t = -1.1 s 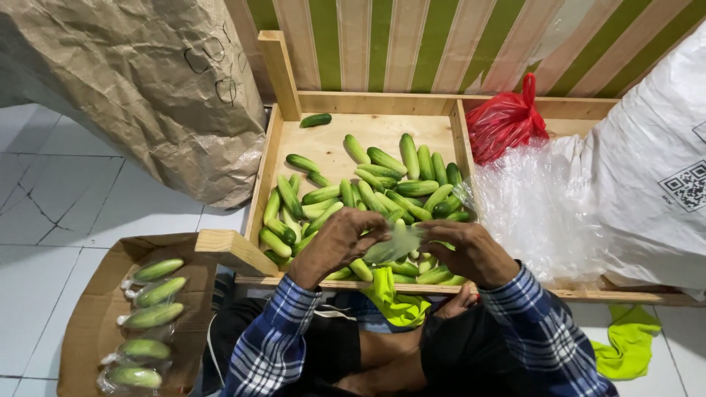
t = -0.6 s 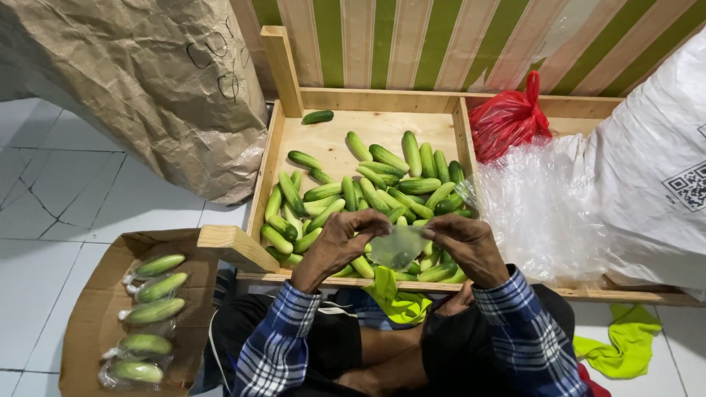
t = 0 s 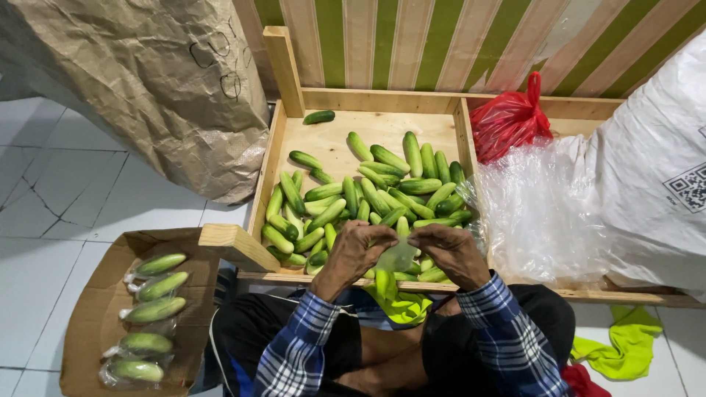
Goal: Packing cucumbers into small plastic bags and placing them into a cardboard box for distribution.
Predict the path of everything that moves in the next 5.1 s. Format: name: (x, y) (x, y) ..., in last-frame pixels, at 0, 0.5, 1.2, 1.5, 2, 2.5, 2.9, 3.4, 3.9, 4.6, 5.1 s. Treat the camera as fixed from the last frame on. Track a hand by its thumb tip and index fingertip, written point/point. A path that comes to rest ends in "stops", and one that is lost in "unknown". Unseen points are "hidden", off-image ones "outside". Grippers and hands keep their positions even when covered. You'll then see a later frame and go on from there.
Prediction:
cucumber in clear plastic bag: (395, 258) (394, 250) (391, 262) (392, 256) (396, 258) (395, 256) (394, 258) (390, 270) (382, 285) (395, 276) (402, 276)
left hand: (395, 242)/(402, 241) (392, 229)/(398, 227) (404, 238)/(407, 229) (395, 242)/(397, 233) (403, 239)/(406, 230) (403, 239)/(407, 224) (410, 243)/(403, 226) (408, 245)/(400, 239) (406, 253)/(408, 259) (410, 251)/(406, 259) (411, 248)/(412, 256)
right hand: (410, 246)/(410, 237) (404, 239)/(405, 232) (404, 243)/(405, 235) (410, 238)/(412, 232) (409, 239)/(410, 233) (411, 241)/(413, 234) (410, 247)/(411, 236) (421, 248)/(415, 219) (402, 253)/(402, 241) (412, 254)/(409, 237) (418, 247)/(414, 233)

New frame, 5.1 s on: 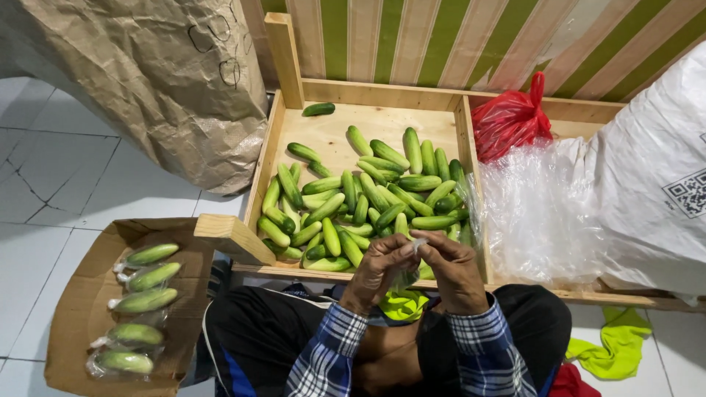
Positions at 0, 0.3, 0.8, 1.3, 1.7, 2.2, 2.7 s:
cucumber in clear plastic bag: (403, 273) (405, 271) (407, 273) (389, 259) (395, 242) (370, 239) (373, 219)
left hand: (412, 245)/(413, 254) (410, 244)/(411, 251) (411, 242)/(410, 246) (402, 243)/(411, 234) (391, 254)/(416, 260) (388, 251)/(402, 245) (391, 253)/(392, 259)
right hand: (419, 245)/(415, 230) (419, 246)/(417, 226) (413, 247)/(412, 232) (409, 245)/(414, 235) (413, 251)/(413, 243) (406, 291)/(406, 287) (391, 287)/(392, 283)

